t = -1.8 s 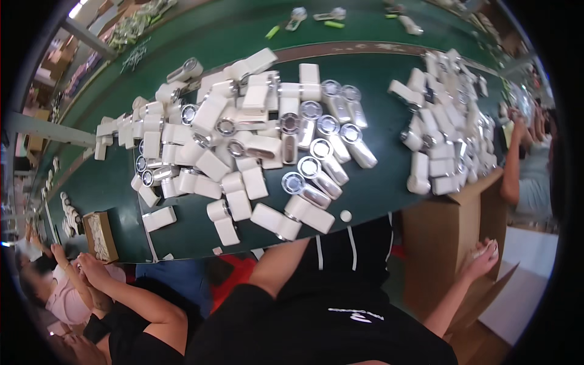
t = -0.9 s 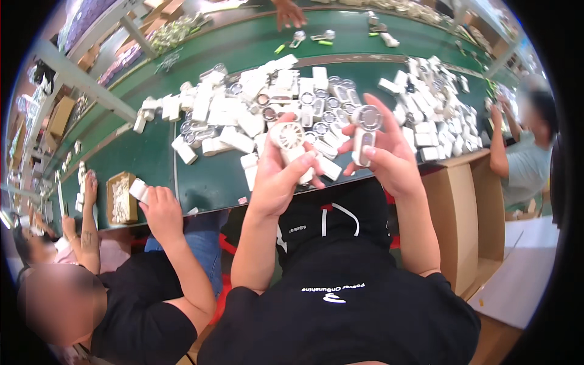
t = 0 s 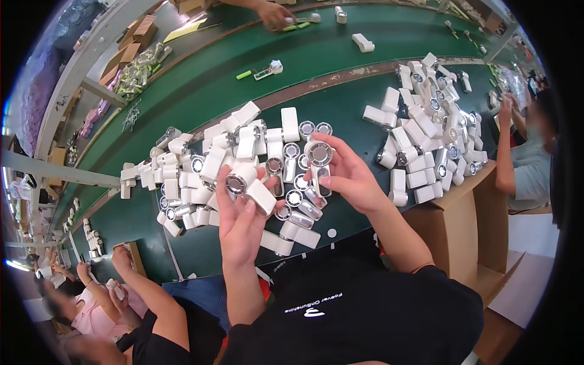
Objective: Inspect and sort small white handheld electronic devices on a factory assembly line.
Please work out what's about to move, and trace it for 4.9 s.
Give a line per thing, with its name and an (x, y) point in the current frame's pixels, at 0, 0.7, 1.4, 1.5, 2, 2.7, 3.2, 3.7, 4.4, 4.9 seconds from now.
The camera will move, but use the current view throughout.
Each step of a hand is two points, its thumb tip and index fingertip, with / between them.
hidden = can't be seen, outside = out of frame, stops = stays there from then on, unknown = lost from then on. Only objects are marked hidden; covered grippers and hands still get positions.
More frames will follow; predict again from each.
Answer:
white handheld fan: (320, 166) (310, 156) (305, 164) (304, 164) (305, 164) (302, 162) (299, 160) (309, 158) (300, 170) (264, 181)
white handheld fan: (249, 187) (271, 162) (264, 169) (263, 170) (265, 172) (266, 174) (265, 168) (261, 172) (239, 185) (204, 209)
left hand: (249, 202)/(222, 168) (282, 176)/(254, 133) (273, 181)/(247, 141) (274, 183)/(248, 142) (274, 185)/(244, 143) (300, 189)/(247, 137) (294, 191)/(247, 134) (277, 189)/(235, 138) (250, 199)/(214, 153) (216, 223)/(179, 190)
right hand: (321, 183)/(312, 136) (314, 170)/(301, 127) (311, 180)/(296, 128) (311, 183)/(296, 129) (310, 183)/(297, 128) (309, 189)/(303, 123) (303, 190)/(306, 117) (311, 182)/(303, 118) (304, 190)/(291, 129) (264, 199)/(246, 151)

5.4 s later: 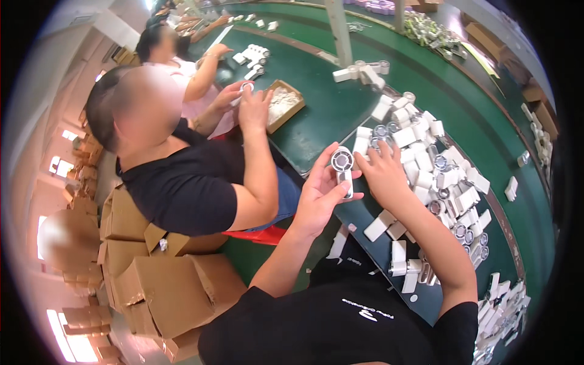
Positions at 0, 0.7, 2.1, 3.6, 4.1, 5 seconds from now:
white handheld fan: (343, 171) (392, 165) (464, 157) (376, 83) hidden hidden
white handheld fan: (511, 189) (494, 172) (501, 160) (514, 311) (474, 348) (417, 335)
white handheld fan: (523, 159) (523, 159) (503, 134) hidden hidden (471, 326)
white handheld fan: hidden hidden hidden (490, 280) (490, 280) (498, 263)
left hand: (347, 184)/(333, 144) (394, 178)/(383, 135) (463, 181)/(458, 118) (400, 108)/(405, 85) (488, 193)/(487, 166) (487, 275)/(509, 231)
right hand: (366, 171)/(358, 153) (497, 175)/(491, 156) (502, 140)/(503, 129) unknown

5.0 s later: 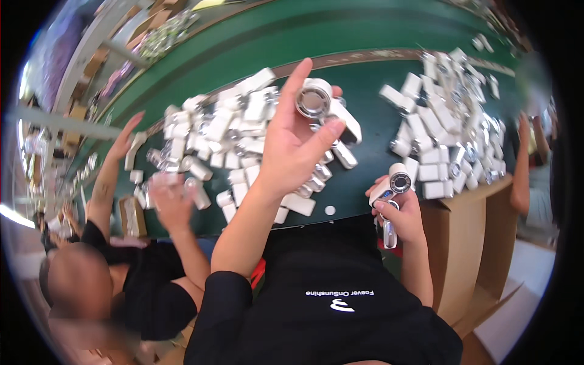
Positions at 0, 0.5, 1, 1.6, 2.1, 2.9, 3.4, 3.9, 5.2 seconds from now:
white handheld fan: (390, 226) (376, 200) (372, 191) (368, 187) (375, 181) (325, 224) (331, 183) (316, 143) (314, 140)
white handheld fan: (391, 185) (373, 153) (367, 143) (359, 139) (369, 133) (249, 148) (252, 144) (261, 148) (262, 145)
white handheld fan: (326, 108) (260, 153) (248, 142) (244, 138) (188, 139) hidden hidden hidden hidden
left hand: (341, 126)/(311, 69) (272, 166)/(248, 113) (264, 163)/(242, 111) (260, 158)/(237, 109) (207, 148)/(176, 126) (256, 150)/(240, 120) (258, 158)/(240, 117) (268, 164)/(248, 118) (269, 158)/(248, 113)
right hand: (375, 204)/(377, 181) (362, 166)/(380, 123) (359, 158)/(368, 114) (355, 152)/(361, 108) (364, 144)/(372, 105) (311, 198)/(309, 179) (327, 190)/(325, 150) (313, 159)/(305, 105) (312, 158)/(306, 100)

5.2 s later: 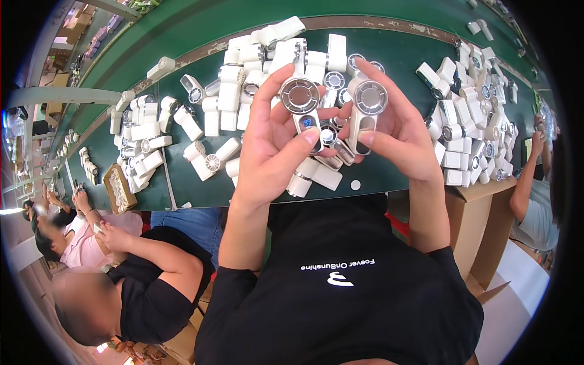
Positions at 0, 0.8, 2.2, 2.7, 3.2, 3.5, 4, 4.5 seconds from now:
white handheld fan: (367, 113) (185, 99) hidden hidden hidden hidden hidden hidden
white handheld fan: (304, 110) (170, 113) hidden hidden hidden hidden hidden hidden
white handheld fan: (431, 78) (431, 78) (367, 167) (321, 115) (300, 111) (301, 112) (308, 113) (307, 112)
white handheld fan: (446, 71) hidden (428, 122) (402, 115) (369, 107) (362, 108) (352, 111) (351, 109)
left hand: (315, 128)/(287, 66) (195, 110)/(163, 96) (351, 188)/(344, 158) (300, 136)/(286, 92) (301, 130)/(270, 76) (306, 130)/(277, 77) (317, 132)/(288, 76) (315, 133)/(285, 74)
right hand: (365, 136)/(359, 63) (419, 75)/(436, 55) (428, 125)/(422, 83) (403, 89)/(377, 76) (357, 116)/(357, 64) (356, 132)/(350, 67) (349, 137)/(341, 71) (349, 136)/(342, 67)

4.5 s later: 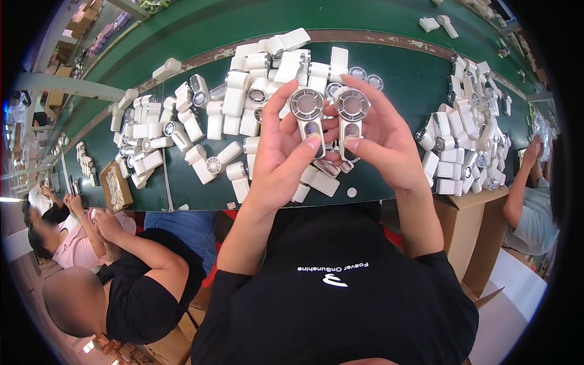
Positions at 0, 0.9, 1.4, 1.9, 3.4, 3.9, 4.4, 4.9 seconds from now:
white handheld fan: (309, 119) (177, 134) (153, 169) (172, 164) (180, 153) hidden hidden hidden
white handheld fan: (350, 119) (342, 122) (341, 121) (342, 109) hidden hidden hidden hidden
white handheld fan: (428, 24) (428, 24) (428, 24) (428, 24) (428, 24) (387, 6) outside outside
white handheld fan: (447, 26) (447, 26) (447, 26) (447, 26) (447, 26) (391, 12) outside (424, 34)
left hand: (317, 137)/(292, 81) (184, 139)/(151, 122) (166, 172)/(139, 173) (182, 165)/(166, 165) (230, 101)/(208, 85) (383, 24)/outside (338, 15)/(343, 10) (362, 13)/outside
right hand: (349, 141)/(345, 77) (348, 145)/(341, 73) (346, 142)/(337, 65) (348, 123)/(344, 47) unknown

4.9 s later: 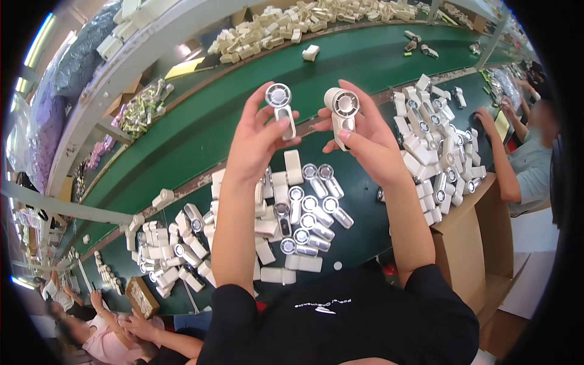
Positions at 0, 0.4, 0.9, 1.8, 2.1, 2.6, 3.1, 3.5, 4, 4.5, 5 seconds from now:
white handheld fan: (282, 108) (255, 195) (254, 204) (250, 216) (254, 235) (158, 248) hidden hidden hidden hidden hidden
white handheld fan: (343, 114) (306, 162) (302, 171) (297, 174) (294, 202) (160, 219) hidden hidden hidden hidden hidden
white handheld fan: (310, 53) (310, 53) (310, 53) (310, 53) (310, 53) (310, 53) (310, 53) (310, 53) (298, 87) (319, 229) (337, 207)
white handheld fan: (399, 215) (399, 215) (399, 215) (399, 215) (399, 215) (399, 215) (399, 215) (399, 215) (399, 215) (397, 216) (381, 191)
left hand: (290, 122)/(271, 87) (274, 196)/(248, 157) (276, 204)/(249, 164) (279, 214)/(244, 171) (297, 222)/(249, 193) (166, 231)/(145, 220) (198, 221)/(178, 208) (266, 77)/(249, 66) (285, 90)/(301, 75) (289, 219)/(303, 217) (350, 217)/(328, 181)
right hand: (340, 130)/(340, 84) (302, 187)/(299, 133) (293, 196)/(290, 144) (291, 204)/(286, 150) (304, 220)/(288, 181) (368, 270)/(360, 263) (377, 262)/(371, 266) (379, 291)/(373, 291) (380, 241)/(380, 240) (413, 221)/(396, 211) (379, 204)/(373, 184)

